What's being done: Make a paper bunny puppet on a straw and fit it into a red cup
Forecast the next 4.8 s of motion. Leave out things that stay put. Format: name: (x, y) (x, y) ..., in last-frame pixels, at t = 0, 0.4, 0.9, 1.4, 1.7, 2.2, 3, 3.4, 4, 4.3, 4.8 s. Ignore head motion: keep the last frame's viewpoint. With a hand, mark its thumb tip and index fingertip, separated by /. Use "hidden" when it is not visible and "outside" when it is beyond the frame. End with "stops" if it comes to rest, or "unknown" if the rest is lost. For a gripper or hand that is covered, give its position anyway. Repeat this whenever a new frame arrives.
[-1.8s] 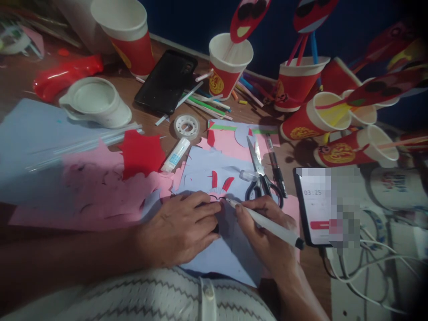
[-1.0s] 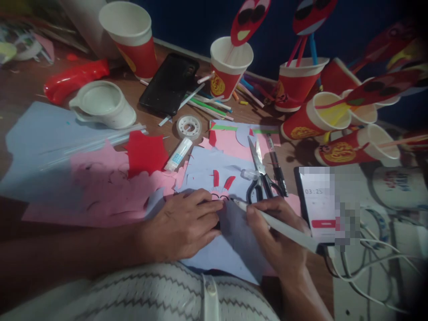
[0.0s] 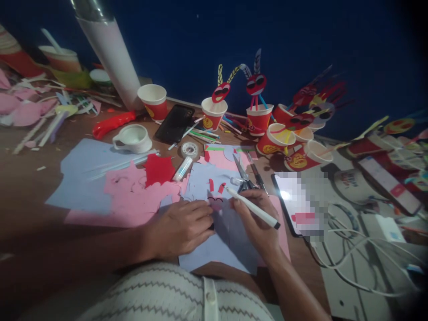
white marker pen with black end: (253, 208) (240, 212) (237, 211) (236, 211) (235, 210) (235, 210) (237, 210) (236, 210) (235, 210) (235, 210) (239, 210)
left hand: (213, 230)/(211, 225) (205, 225)/(204, 220) (206, 221)/(205, 219) stops
right hand: (236, 201)/(241, 198) (224, 204)/(227, 209) (222, 204)/(225, 208) (220, 203)/(224, 208) (220, 203)/(224, 208) (220, 203)/(223, 207) (222, 203)/(225, 207) (222, 203)/(224, 207) (220, 203)/(223, 206) (219, 203)/(223, 207) (224, 203)/(227, 207)

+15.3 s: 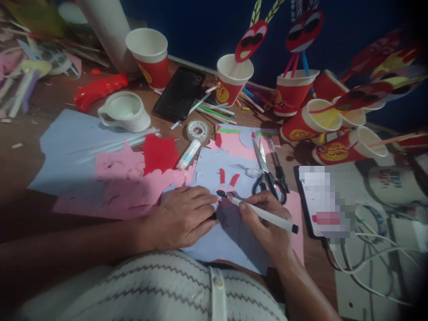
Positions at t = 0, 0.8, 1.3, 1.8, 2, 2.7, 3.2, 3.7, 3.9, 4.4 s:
white marker pen with black end: (263, 214) (269, 209) (315, 221) (273, 216) (277, 218) (275, 223) (267, 218) (264, 218) stops
left hand: (217, 220)/(215, 216) (216, 220)/(213, 216) (216, 222)/(220, 215) (215, 225)/(220, 220) (213, 222)/(219, 220) (228, 226)/(226, 221) stops
right hand: (243, 202)/(247, 208) (249, 199)/(253, 197) (283, 204)/(289, 199) (253, 204)/(256, 203) (256, 206)/(260, 200) (252, 210)/(256, 213) (244, 203)/(248, 209) stops

